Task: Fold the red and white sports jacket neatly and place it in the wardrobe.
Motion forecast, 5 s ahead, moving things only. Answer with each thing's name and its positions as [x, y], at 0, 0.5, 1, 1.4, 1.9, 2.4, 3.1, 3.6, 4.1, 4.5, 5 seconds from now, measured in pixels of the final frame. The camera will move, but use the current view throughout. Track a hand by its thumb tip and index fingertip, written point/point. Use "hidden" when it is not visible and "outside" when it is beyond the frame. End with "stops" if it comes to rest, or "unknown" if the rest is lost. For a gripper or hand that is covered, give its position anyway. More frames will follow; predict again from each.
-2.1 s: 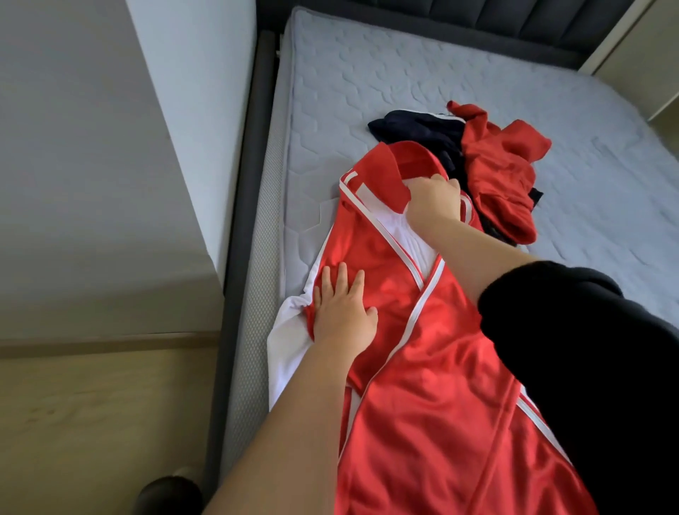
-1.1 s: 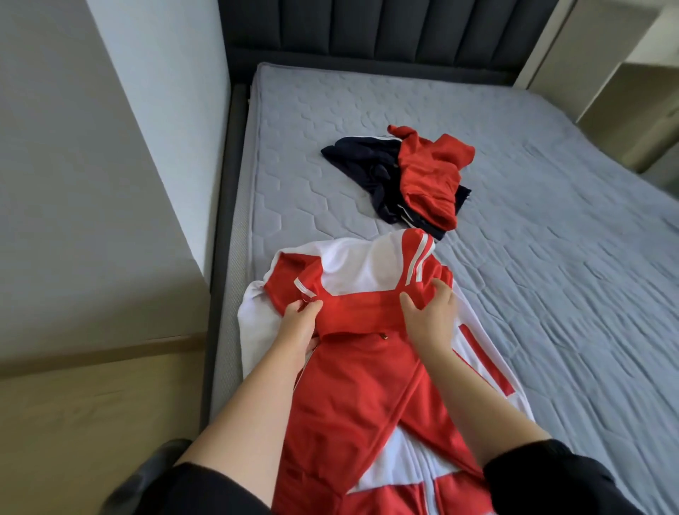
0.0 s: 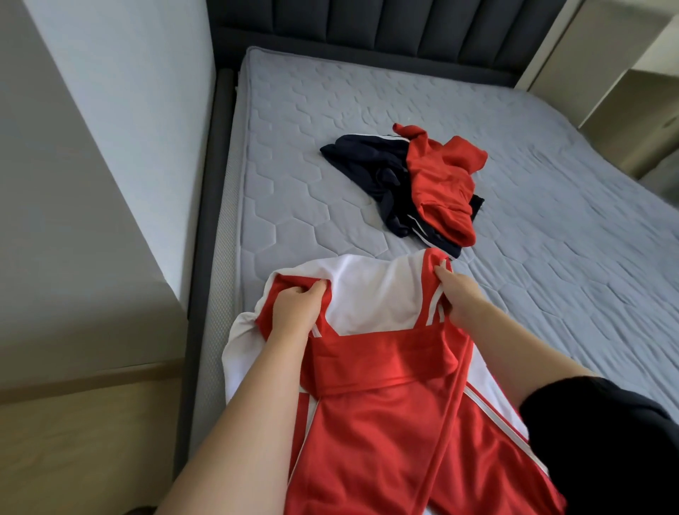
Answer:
red and white sports jacket: [382, 395] [378, 389] [378, 390] [372, 391] [374, 386] [374, 389] [372, 377] [372, 377] [372, 377] [371, 377] [404, 366]
left hand: [319, 277]/[322, 298] [301, 258]/[303, 276] [293, 287]/[270, 259] [328, 309]/[318, 279] [306, 290]/[289, 262] [295, 261]/[280, 250] [351, 317]/[337, 281] [352, 319]/[337, 282] [308, 289]/[294, 254] [286, 275]/[288, 269] [281, 218]/[288, 210]
right hand: [435, 262]/[428, 282] [444, 257]/[427, 273] [461, 283]/[471, 283] [402, 296]/[411, 272] [390, 304]/[402, 284] [386, 309]/[399, 288] [388, 300]/[395, 277] [439, 278]/[460, 256] [377, 294]/[399, 263] [396, 290]/[399, 269] [448, 224]/[440, 216]

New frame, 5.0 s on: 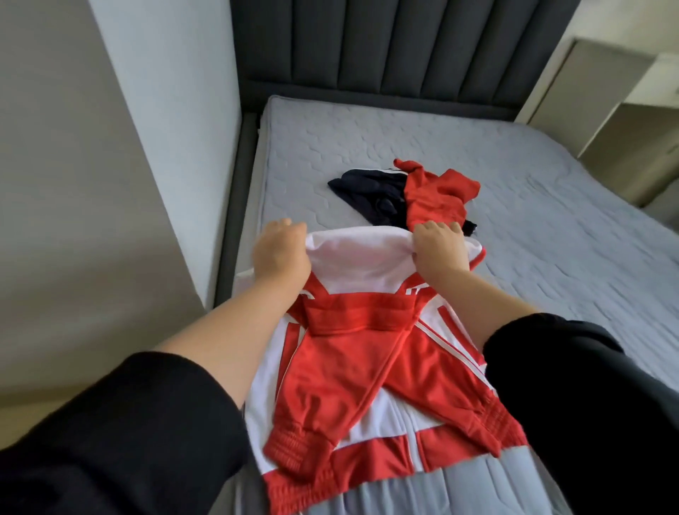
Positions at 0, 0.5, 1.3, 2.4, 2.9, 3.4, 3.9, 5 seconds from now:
red and white sports jacket: [371, 350] [385, 411] [378, 401] [360, 443] [356, 437] [362, 447] [358, 445] [350, 432]
left hand: [288, 242]/[294, 236] [315, 420]/[330, 407] [331, 444]/[362, 399] [405, 494]/[396, 431] outside/[425, 459] outside outside [373, 455]/[364, 409]
right hand: [428, 246]/[421, 240] [467, 381]/[461, 376] [446, 429]/[429, 382] [510, 412]/[506, 430] [519, 436]/[494, 439] [526, 471]/[507, 478] [501, 512]/[492, 496] [512, 423]/[504, 439]

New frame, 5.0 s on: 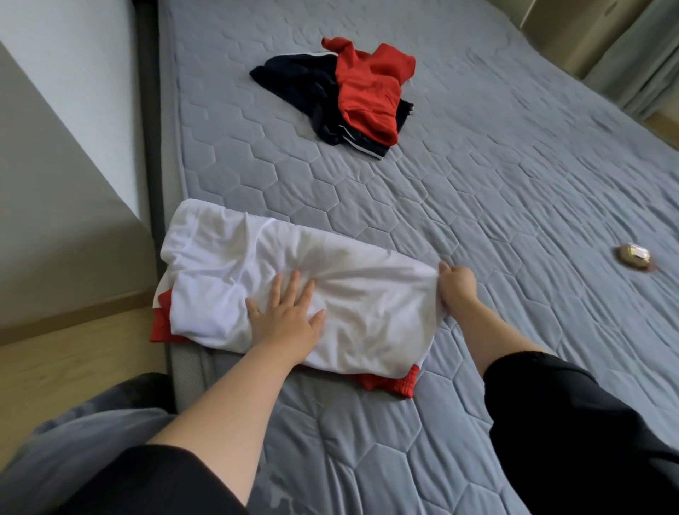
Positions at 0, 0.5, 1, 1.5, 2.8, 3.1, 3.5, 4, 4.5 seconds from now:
red and white sports jacket: [299, 293] [304, 295] [304, 295] [304, 295] [300, 292] [335, 267] [350, 275] [338, 277] [286, 269]
left hand: [321, 306]/[310, 275] [320, 309]/[309, 276] [315, 310]/[308, 278] [217, 265]/[187, 241] [205, 282]/[201, 275] [295, 240]/[309, 241] [329, 304]/[342, 270] [273, 271]/[290, 285] [228, 262]/[244, 269]
right hand: [439, 265]/[433, 279] [377, 307]/[378, 282] [376, 301]/[388, 278] [329, 251]/[338, 238] [288, 261]/[299, 242] [333, 267]/[325, 253] [411, 227]/[382, 247] [322, 271]/[318, 257] [249, 252]/[240, 227]

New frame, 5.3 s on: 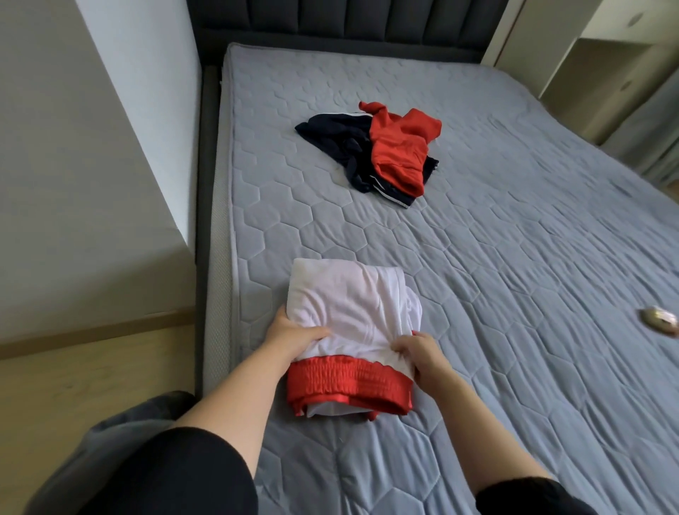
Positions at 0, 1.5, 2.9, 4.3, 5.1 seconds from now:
red and white sports jacket: [352, 334] [358, 336] [355, 345] [357, 336] [350, 300]
left hand: [333, 330]/[301, 308] [328, 311]/[308, 311] [341, 333]/[328, 294] [371, 360]/[366, 312] [288, 296]/[268, 294]
right hand: [391, 353]/[396, 346] [417, 272]/[421, 298] [366, 296]/[374, 269] [381, 329]/[384, 329] [348, 351]/[333, 341]

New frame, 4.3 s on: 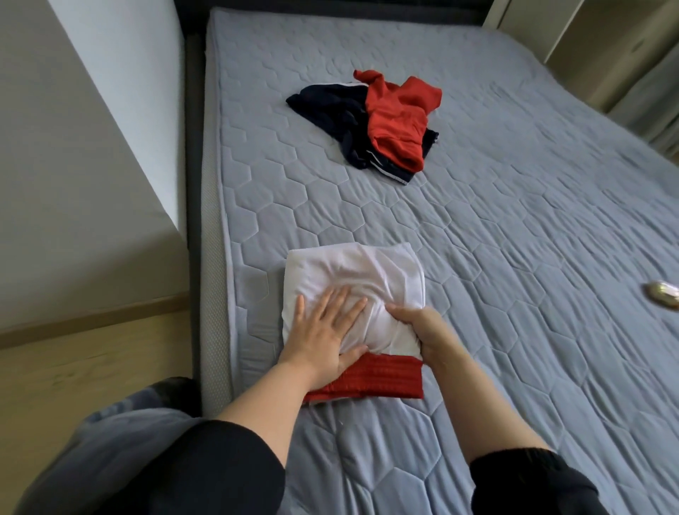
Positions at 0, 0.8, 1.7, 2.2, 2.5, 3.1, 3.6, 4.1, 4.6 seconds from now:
red and white sports jacket: [355, 319] [348, 281] [339, 297] [342, 297] [342, 297] [345, 299] [343, 289] [330, 279] outside
left hand: [370, 343]/[364, 294] [283, 279]/[263, 277] [278, 270]/[279, 288] [329, 313]/[329, 279] [317, 306]/[311, 271] [319, 298]/[302, 288] [298, 296]/[274, 270] [290, 278]/[280, 190] outside
right hand: [380, 310]/[383, 310] [346, 333]/[331, 324] [407, 298]/[408, 309] [360, 310]/[363, 280] [369, 305]/[386, 276] [343, 378]/[343, 312] [355, 339]/[350, 310] [311, 239]/[305, 230] outside

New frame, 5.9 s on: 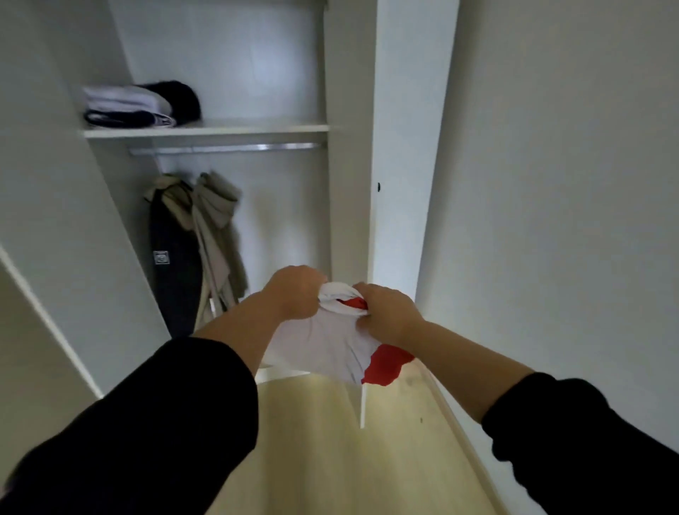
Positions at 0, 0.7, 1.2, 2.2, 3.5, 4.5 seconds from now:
red and white sports jacket: [334, 338] [202, 177] [198, 63] [208, 100] [192, 93] hidden
left hand: [315, 296]/[321, 292] [182, 160]/[188, 157] [167, 63]/[176, 56] [218, 117]/[212, 109] [295, 107]/[297, 79] outside
right hand: [362, 313]/[353, 298] [218, 155]/[215, 149] [220, 57]/[220, 53] [229, 119]/[228, 104] [308, 98]/[312, 70] unknown

